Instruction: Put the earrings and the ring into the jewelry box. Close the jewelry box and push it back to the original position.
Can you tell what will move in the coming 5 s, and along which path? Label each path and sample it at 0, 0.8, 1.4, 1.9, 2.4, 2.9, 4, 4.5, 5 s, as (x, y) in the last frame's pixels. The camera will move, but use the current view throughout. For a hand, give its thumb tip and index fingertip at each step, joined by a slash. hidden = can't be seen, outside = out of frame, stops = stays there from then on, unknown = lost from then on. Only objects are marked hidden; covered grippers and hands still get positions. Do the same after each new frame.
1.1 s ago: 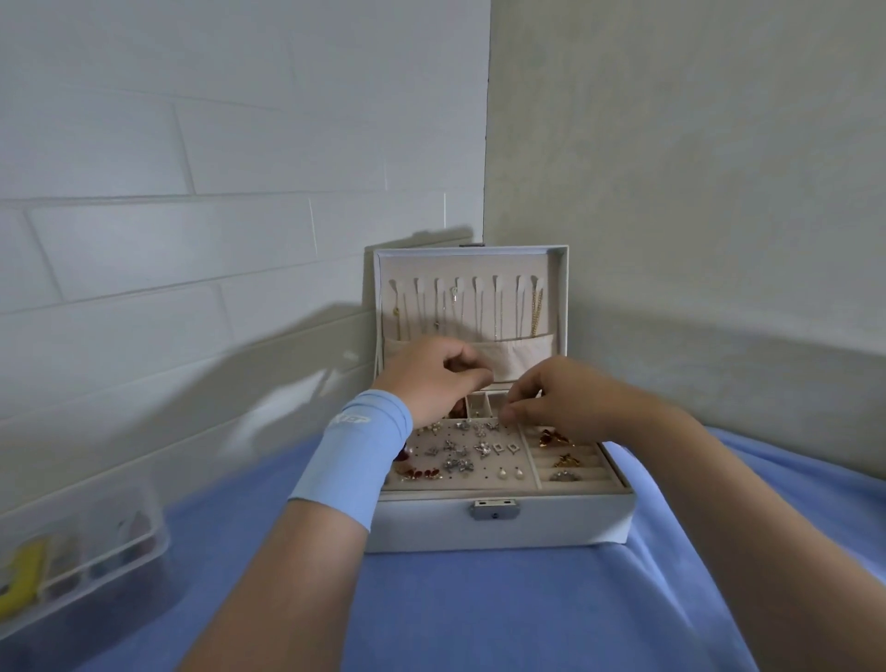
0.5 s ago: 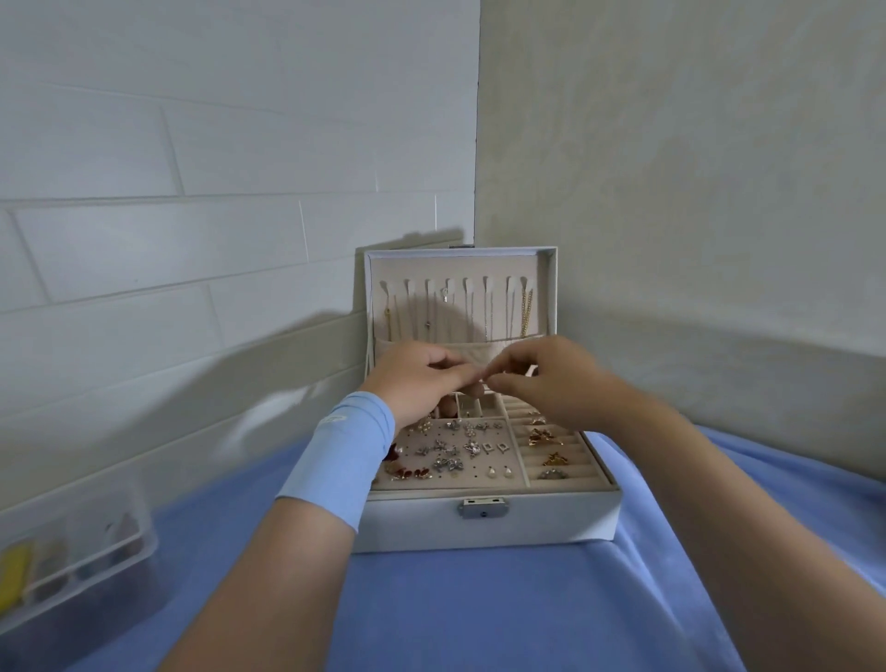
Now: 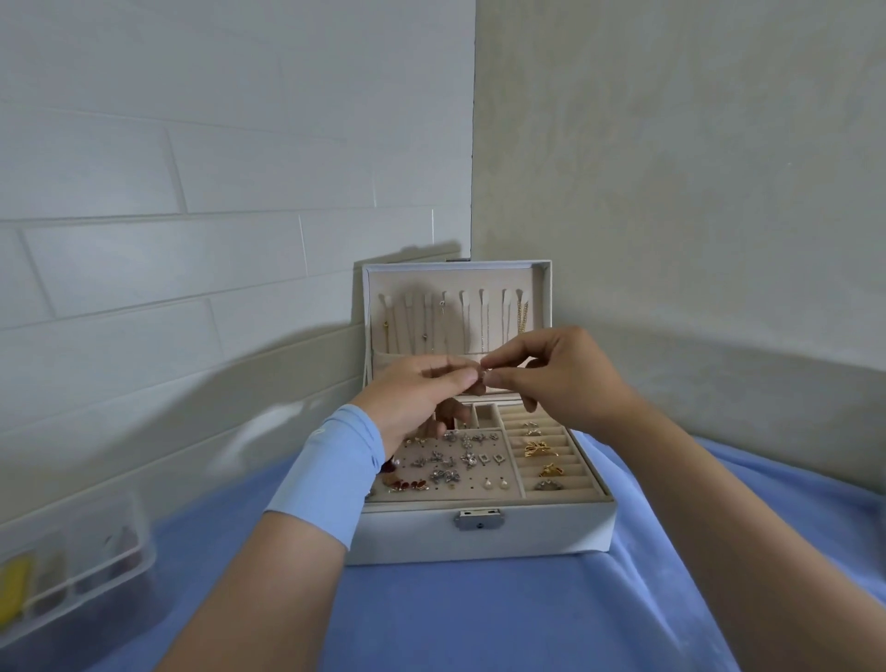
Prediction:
white jewelry box: (476, 461) (476, 461) (476, 461) (476, 461) (473, 458) (475, 481) (478, 477) (608, 441) (608, 435)
small earring: (480, 373) (483, 391) (484, 433) hidden hidden hidden hidden hidden hidden
left hand: (474, 372)/(486, 370) (480, 380)/(481, 397) (482, 439)/(485, 425) (442, 362)/(443, 345) (410, 303)/(361, 256) (374, 425)/(378, 388) (399, 457)/(382, 413) (522, 401)/(528, 366) (550, 437)/(515, 376)
right hand: (488, 375)/(486, 371) (491, 390)/(489, 394) (488, 432)/(492, 441) (516, 370)/(512, 358) (517, 305)/(568, 248) (588, 421)/(570, 382) (570, 446)/(565, 452) (701, 447)/(696, 463) (654, 455)/(692, 407)

